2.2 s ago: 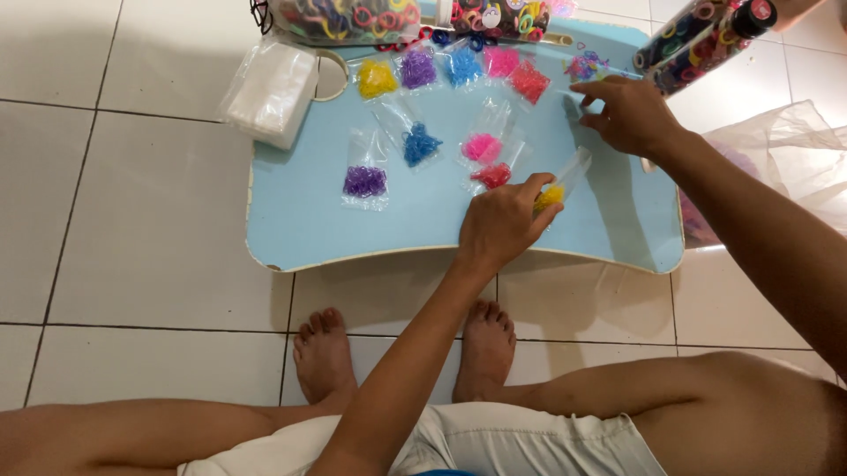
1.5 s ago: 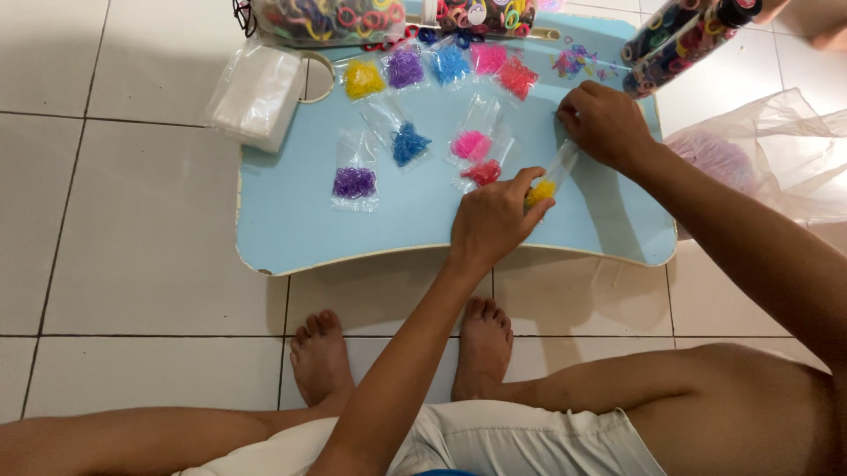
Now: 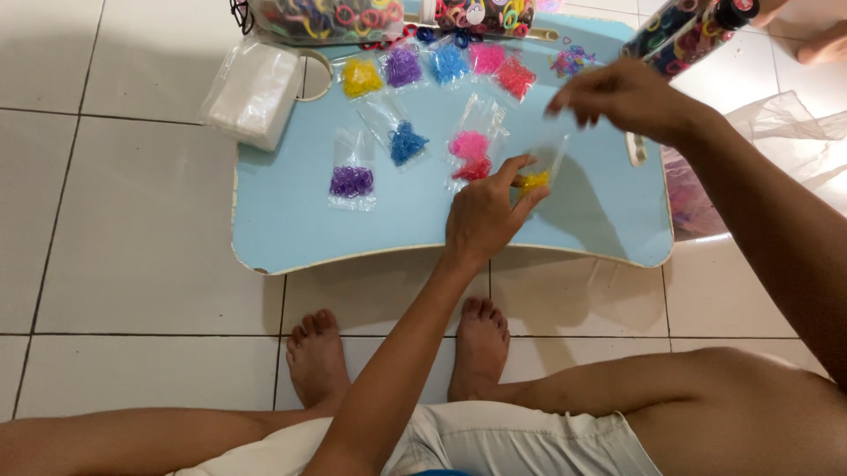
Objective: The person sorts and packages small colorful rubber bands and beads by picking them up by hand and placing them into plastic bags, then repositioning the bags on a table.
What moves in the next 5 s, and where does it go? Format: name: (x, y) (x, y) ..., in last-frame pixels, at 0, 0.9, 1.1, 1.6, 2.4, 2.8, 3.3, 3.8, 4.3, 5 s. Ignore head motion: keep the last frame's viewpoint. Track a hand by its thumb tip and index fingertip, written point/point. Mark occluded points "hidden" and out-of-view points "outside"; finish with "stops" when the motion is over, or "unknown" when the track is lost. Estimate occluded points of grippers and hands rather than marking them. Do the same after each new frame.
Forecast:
small bag of yellow rubber bands: (537, 178) (539, 193) stops
bunch of loose multicolored rubber bands: (573, 61) (569, 60) (563, 57) (554, 109) stops
left hand: (545, 190)/(528, 160) (544, 202)/(533, 185) (543, 202)/(533, 186) (543, 203)/(531, 189) (544, 202)/(533, 186) (545, 204)/(532, 183) (543, 202)/(533, 185) (544, 203)/(533, 175) stops
right hand: (566, 101)/(550, 116) (574, 92)/(565, 19) (569, 89)/(558, 40) (558, 104)/(561, 110) (588, 94)/(581, 89) (566, 116)/(569, 108) (574, 104)/(578, 101) (575, 106)/(575, 104) (555, 103)/(556, 106) (538, 131)/(534, 129)

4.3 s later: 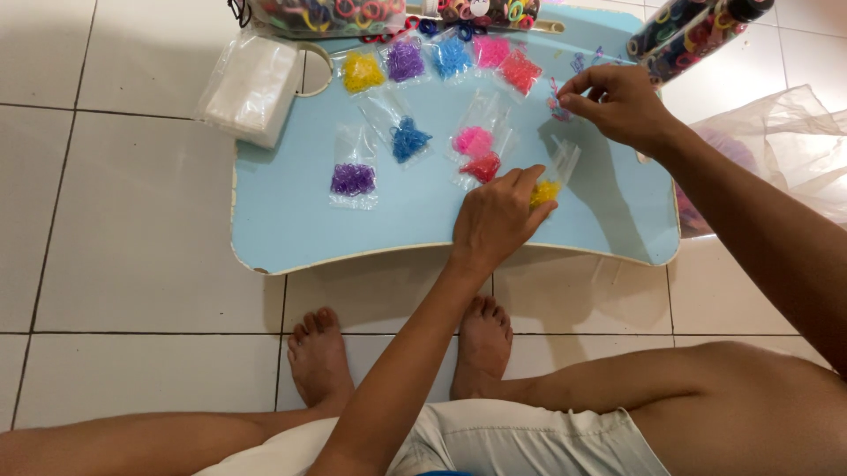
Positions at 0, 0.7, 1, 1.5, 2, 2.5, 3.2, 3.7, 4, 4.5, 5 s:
small bag of yellow rubber bands: (547, 190) (546, 189) (551, 204) stops
small bag of red rubber bands: (482, 167) (482, 167) (482, 167) (496, 160) (509, 154) (513, 155) (516, 161) stops
small bag of pink rubber bands: (472, 140) (472, 140) (472, 140) (472, 140) (491, 147) (498, 149) (491, 142) stops
left hand: (552, 206)/(538, 169) (552, 201)/(539, 169) (556, 197)/(540, 169) (520, 169)/(512, 150) (508, 177)/(479, 129) (507, 179)/(486, 130) (509, 180)/(497, 143) stops
right hand: (563, 98)/(563, 100) (546, 126)/(541, 124) (545, 130)/(539, 131) (536, 104)/(537, 105) (518, 132)/(517, 140) (526, 137)/(518, 147) (555, 101)/(547, 119) (565, 122)/(572, 113) (560, 121)/(560, 116) (571, 108)/(572, 105) (568, 105)/(562, 111)

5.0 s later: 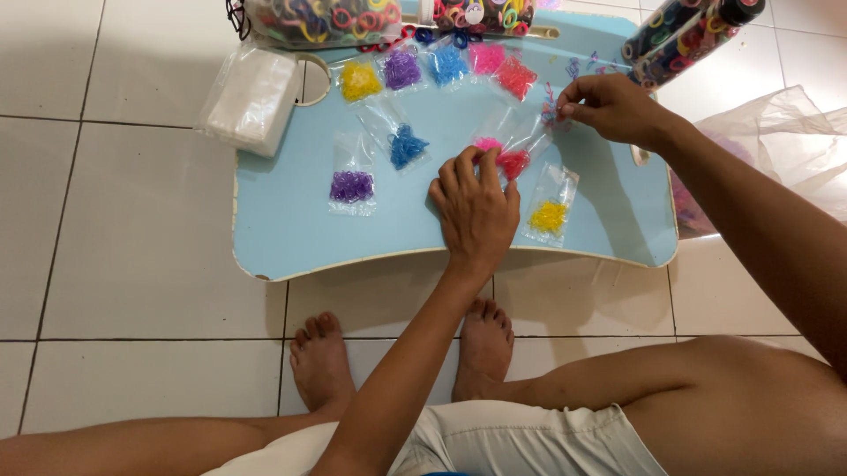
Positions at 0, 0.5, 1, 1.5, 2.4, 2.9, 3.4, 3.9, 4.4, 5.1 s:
small bag of blue rubber bands: (406, 145) (406, 145) (406, 139) (408, 118) (481, 181) (490, 184) (488, 182) (434, 165) (424, 175) (424, 175)
left hand: (508, 183)/(495, 149) (513, 180)/(491, 145) (415, 143)/(369, 143) (413, 126)/(397, 124) (488, 190)/(474, 167) (498, 193)/(485, 176) (496, 195)/(483, 172) (433, 164)/(413, 159) (488, 211)/(491, 179) (490, 213)/(491, 181)
right hand: (564, 108)/(558, 114) (557, 109)/(554, 116) (535, 110)/(533, 114) (533, 103)/(532, 110) (623, 140)/(615, 140) (544, 131)/(538, 136) (552, 103)/(525, 115) (557, 122)/(565, 114) (557, 115)/(556, 109) (527, 127)/(528, 130)

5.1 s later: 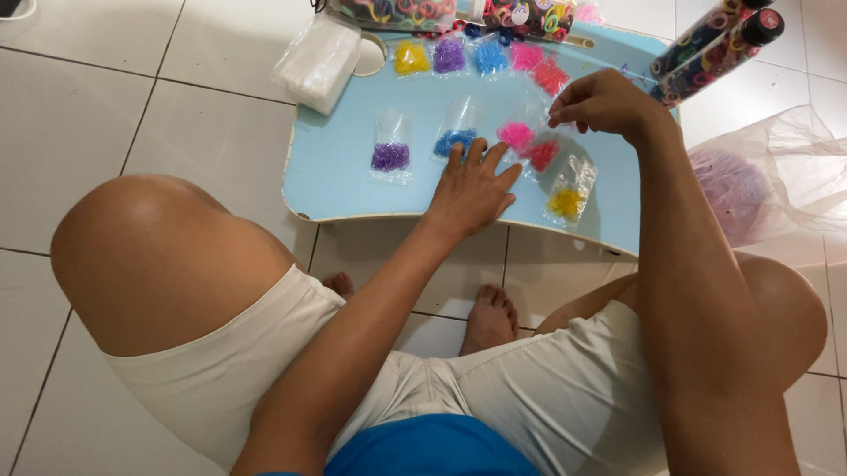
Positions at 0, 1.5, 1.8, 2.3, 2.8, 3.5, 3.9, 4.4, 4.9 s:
small bag of purple rubber bands: (390, 155) (404, 143) (423, 134) (455, 127) (460, 123) (474, 118) (483, 122) (487, 132) (478, 137)
left hand: (509, 197)/(514, 166) (390, 155)/(382, 131) (399, 138)/(407, 128) (434, 139)/(444, 121) (448, 135)/(451, 111) (469, 135)/(467, 104) (488, 148)/(487, 119) (498, 134)/(495, 110) (499, 141)/(500, 108)
right hand: (553, 119)/(553, 124) (527, 91)/(525, 91) (486, 100)/(481, 96) (486, 86)/(488, 86) (491, 84)/(492, 90) (513, 83)/(516, 89) (503, 101)/(504, 102) (521, 95)/(499, 106) (491, 99)/(495, 124)

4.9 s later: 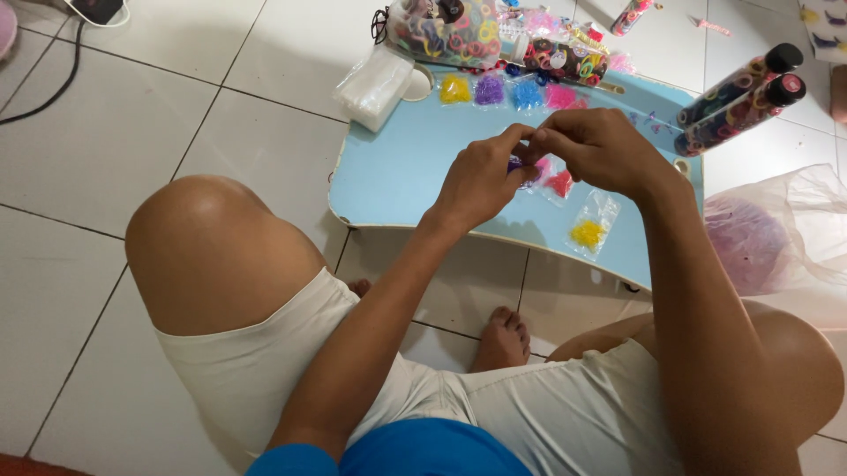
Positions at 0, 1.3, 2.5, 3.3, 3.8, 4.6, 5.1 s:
small bag of red rubber bands: (560, 182) (560, 182) (560, 182) (563, 193) (547, 159) (550, 161) (544, 206)
small bag of pink rubber bands: (541, 165) (541, 165) (531, 164) (515, 170) stops
small bag of purple rubber bands: (517, 164) (430, 152) stops
left hand: (534, 170)/(537, 141) (512, 202)/(514, 192) (530, 169)/(527, 141) (546, 209)/(556, 192) (558, 179)/(542, 135) (560, 172)/(560, 155) (543, 201)/(537, 183)
right hand: (532, 132)/(532, 154) (553, 144)/(566, 134) (603, 164)/(612, 160) (589, 167)/(600, 166) (577, 138)/(581, 142) (597, 114)/(583, 134) (603, 165)/(614, 166)

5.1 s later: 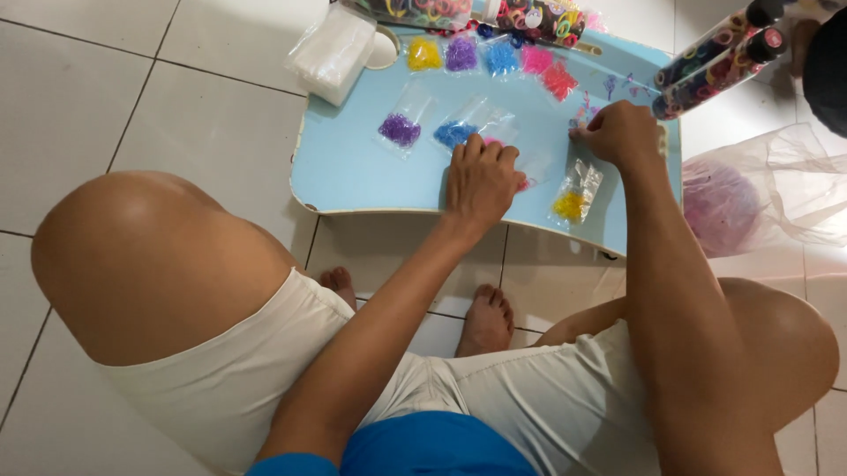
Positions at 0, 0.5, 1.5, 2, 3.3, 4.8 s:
small bag of pink rubber bands: (491, 141) (491, 141) (505, 137) (514, 131) (501, 115) (504, 125)
left hand: (519, 175)/(513, 156) (478, 145)/(465, 125) (492, 126)/(498, 123) (503, 119)/(502, 112) (508, 113)/(491, 94) (500, 138)/(494, 106)
right hand: (578, 133)/(589, 133) (590, 129)/(588, 136) (557, 93)/(557, 105) (541, 104)/(546, 117) (576, 119)/(579, 119) (560, 96)/(569, 86)

